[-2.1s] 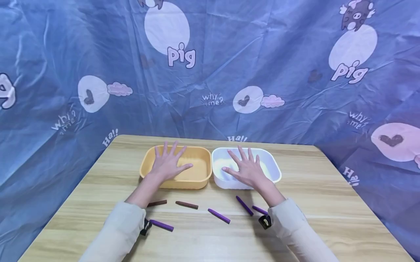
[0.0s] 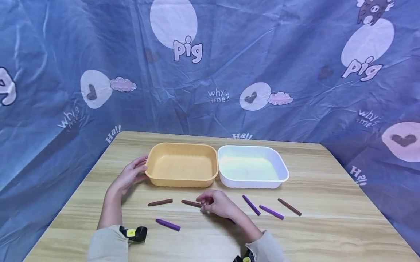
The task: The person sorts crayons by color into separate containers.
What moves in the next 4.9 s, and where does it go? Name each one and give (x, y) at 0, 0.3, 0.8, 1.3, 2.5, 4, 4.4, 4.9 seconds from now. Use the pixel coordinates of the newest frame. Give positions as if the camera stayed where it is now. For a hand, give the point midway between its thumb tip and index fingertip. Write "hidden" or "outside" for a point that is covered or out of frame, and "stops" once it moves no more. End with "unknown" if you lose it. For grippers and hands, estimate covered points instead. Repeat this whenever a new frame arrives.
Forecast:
brown crayon: (193, 204) (193, 204) (194, 201) (194, 195) (183, 163) (183, 159) (184, 162) (184, 162)
right hand: (202, 208) (202, 209) (204, 205) (206, 198) (193, 165) (193, 159) stops

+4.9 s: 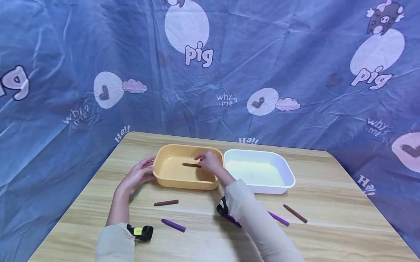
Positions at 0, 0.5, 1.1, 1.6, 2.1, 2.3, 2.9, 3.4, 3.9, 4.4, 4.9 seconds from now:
brown crayon: (166, 202) (166, 202) (166, 202) (166, 202) (166, 202) (166, 202) (168, 203) (172, 200) (174, 197) (177, 185) (185, 171)
right hand: (201, 162) (200, 163) (192, 176) (181, 192) (174, 201) (174, 203) (177, 204) (183, 202) (186, 199) (189, 187) (196, 173)

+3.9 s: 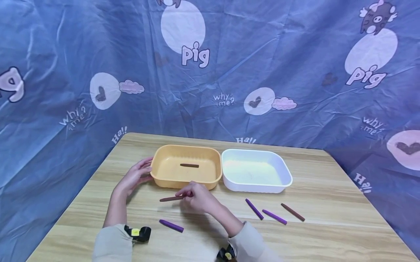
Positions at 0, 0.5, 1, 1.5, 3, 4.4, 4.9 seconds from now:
brown crayon: (172, 199) (175, 187) (182, 171) (184, 165) (189, 171) stops
right hand: (184, 200) (187, 188) (194, 174) (194, 167) (200, 166) (252, 176) (287, 192)

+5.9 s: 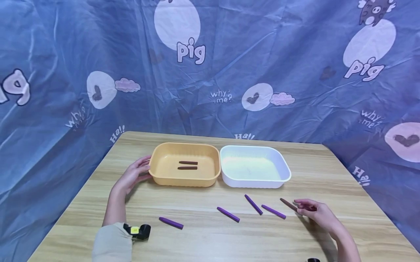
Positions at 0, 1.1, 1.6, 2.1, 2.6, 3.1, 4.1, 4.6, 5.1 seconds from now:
brown crayon: (291, 206) (294, 207) (289, 201) (275, 194) (261, 182) (241, 174) (208, 165) (190, 167) (187, 172)
right hand: (303, 208) (305, 212) (300, 206) (287, 199) (272, 187) (251, 178) (217, 168) (201, 171) (195, 175)

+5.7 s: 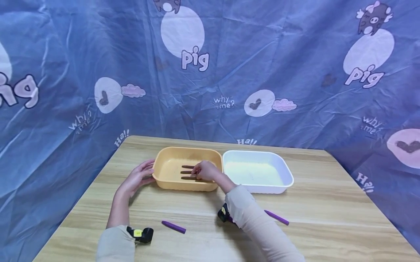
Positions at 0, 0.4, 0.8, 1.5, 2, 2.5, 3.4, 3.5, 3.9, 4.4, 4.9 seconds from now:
purple crayon: (174, 227) (174, 227) (174, 227) (174, 227) (174, 227) (174, 227) (176, 223) (176, 222) (186, 208) (195, 199) (205, 190)
left hand: (155, 166) (155, 166) (154, 166) (150, 169) (172, 205) (174, 225) (175, 227) (177, 225) (186, 211) (195, 202) (205, 192)
right hand: (199, 177) (207, 171) (242, 165) (295, 170) (298, 173) stops

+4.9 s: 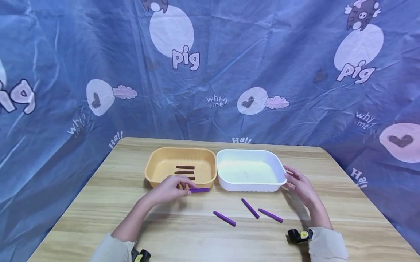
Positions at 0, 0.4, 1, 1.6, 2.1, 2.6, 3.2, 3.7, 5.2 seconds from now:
purple crayon: (198, 190) (206, 184) (218, 177) (230, 170) (239, 166) (245, 163) (245, 165) (244, 165) (247, 168)
left hand: (197, 193) (206, 187) (219, 179) (231, 171) (240, 168) (246, 164) (247, 166) (247, 166) (255, 173)

